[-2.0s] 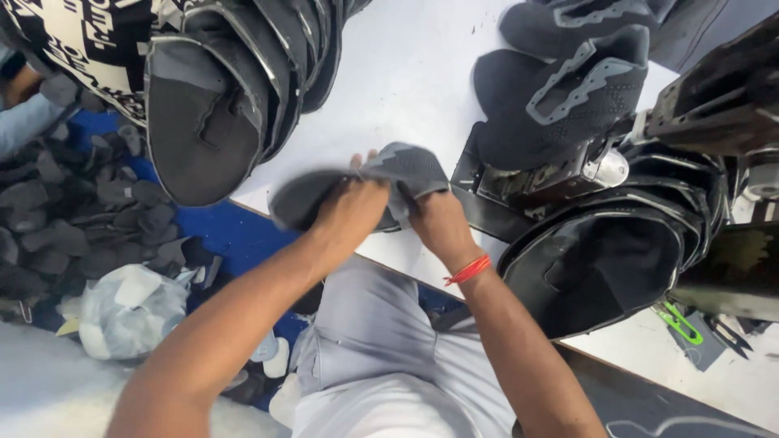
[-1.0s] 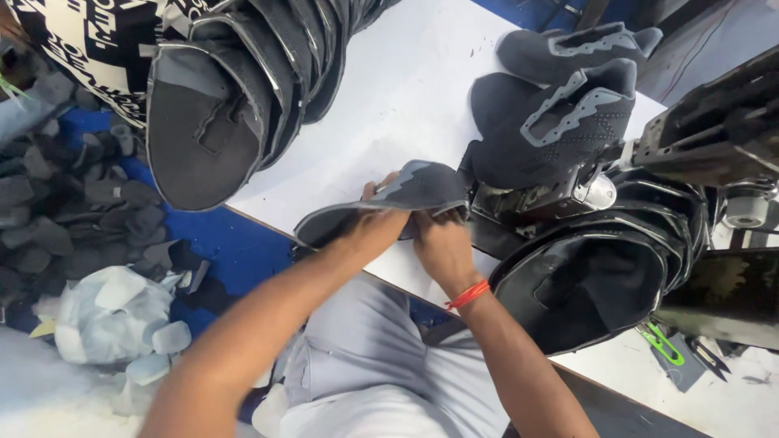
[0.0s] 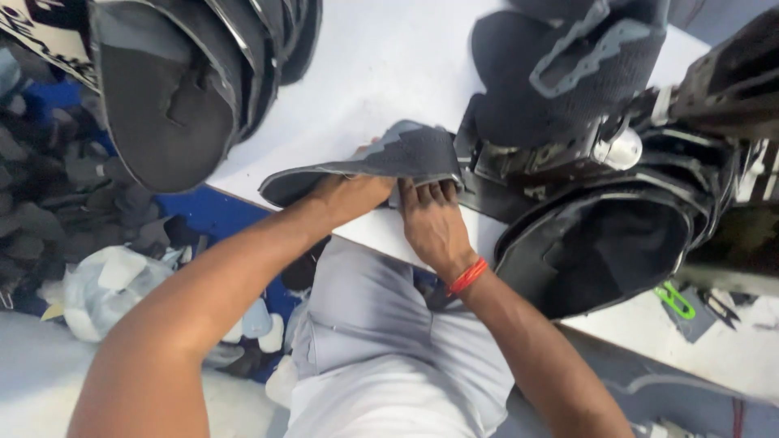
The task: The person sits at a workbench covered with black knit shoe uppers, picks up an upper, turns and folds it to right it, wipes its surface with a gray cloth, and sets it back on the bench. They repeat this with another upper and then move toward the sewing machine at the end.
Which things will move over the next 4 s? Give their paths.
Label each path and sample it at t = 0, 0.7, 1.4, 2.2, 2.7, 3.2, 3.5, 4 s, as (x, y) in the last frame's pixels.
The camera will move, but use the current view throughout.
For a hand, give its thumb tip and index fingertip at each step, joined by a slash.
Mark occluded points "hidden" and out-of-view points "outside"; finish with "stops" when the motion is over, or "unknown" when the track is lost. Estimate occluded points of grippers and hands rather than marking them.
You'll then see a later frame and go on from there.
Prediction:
black knit shoe upper with gray trim: (371, 164) (374, 187) (371, 187) (433, 172) (427, 180) (439, 171) (444, 163) (444, 166)
left hand: (382, 173)/(385, 160) (365, 209)/(369, 184) (388, 236)/(408, 205) (388, 191)/(389, 182) (387, 209)/(380, 178) (386, 195)/(388, 186) (394, 196)/(403, 163) (392, 204)/(399, 179)
right hand: (405, 203)/(409, 177) (408, 218)/(397, 197) (408, 180)/(391, 135) (430, 186)/(410, 163) (425, 199)/(402, 175) (414, 174)/(411, 148) (419, 158)/(415, 141) (429, 173)/(421, 155)

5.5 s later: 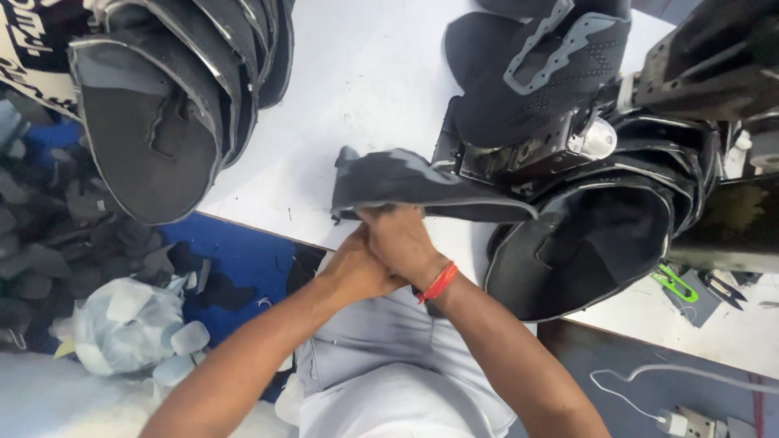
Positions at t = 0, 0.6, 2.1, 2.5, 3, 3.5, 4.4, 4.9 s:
black knit shoe upper with gray trim: (420, 186) (451, 217) (557, 57) (517, 63) stops
nested stack of black shoe uppers: (596, 225) (596, 225) (602, 244) (606, 241) (626, 240) (605, 245) (621, 241) (648, 273)
left hand: (412, 281)/(404, 248) (425, 281)/(429, 245) (487, 98)/(501, 58) (521, 148)/(528, 128) (637, 138)/(641, 120) (594, 112)/(605, 114) (682, 132)/(627, 123) (594, 274)/(597, 217)
right hand: (375, 228)/(357, 211) (520, 240)/(518, 198) (626, 283)/(648, 269) (628, 278)/(647, 264) (635, 290)/(650, 273) (633, 294)/(640, 279) (621, 287)/(623, 277) (570, 378)/(582, 361)

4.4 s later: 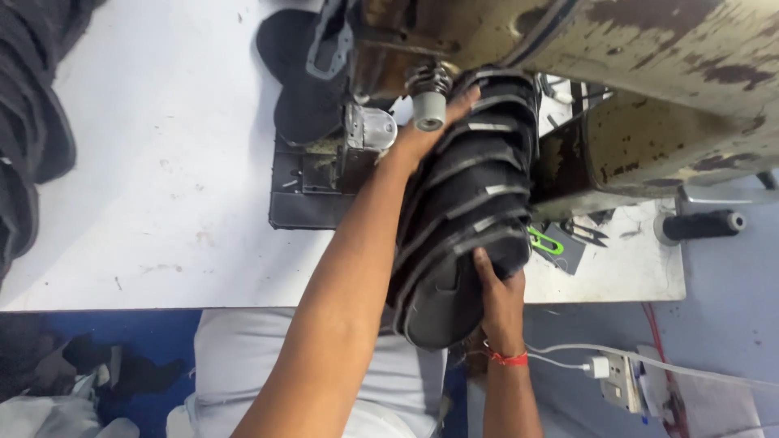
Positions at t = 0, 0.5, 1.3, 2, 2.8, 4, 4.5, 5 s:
nested stack of black shoe uppers: (469, 209) (498, 233) (36, 379) outside hidden hidden hidden hidden
left hand: (472, 96)/(444, 97) (406, 262)/(405, 203) (170, 435)/(154, 394) outside outside (233, 220)/(212, 188) (237, 230)/(214, 198) (242, 230)/(221, 199)
right hand: (480, 253)/(485, 242) (498, 344)/(505, 324) (219, 359)/(191, 311) (153, 414)/(136, 409) (290, 366)/(292, 356) unknown

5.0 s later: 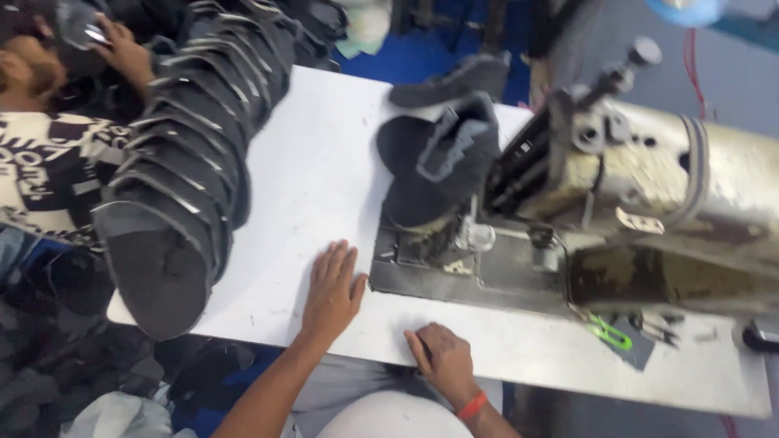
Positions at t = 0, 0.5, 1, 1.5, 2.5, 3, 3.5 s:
left hand: (365, 278)/(353, 250) (371, 279)/(362, 251) (370, 281)/(361, 253) (370, 284)/(357, 254) (387, 259)/(385, 255) (368, 241)/(369, 229) (372, 240)/(375, 250)
right hand: (411, 336)/(422, 343) (492, 333)/(494, 342) (546, 326)/(545, 337) (547, 324)/(547, 333) (540, 318)/(542, 327) (541, 322)/(542, 327) (545, 326)/(547, 330)

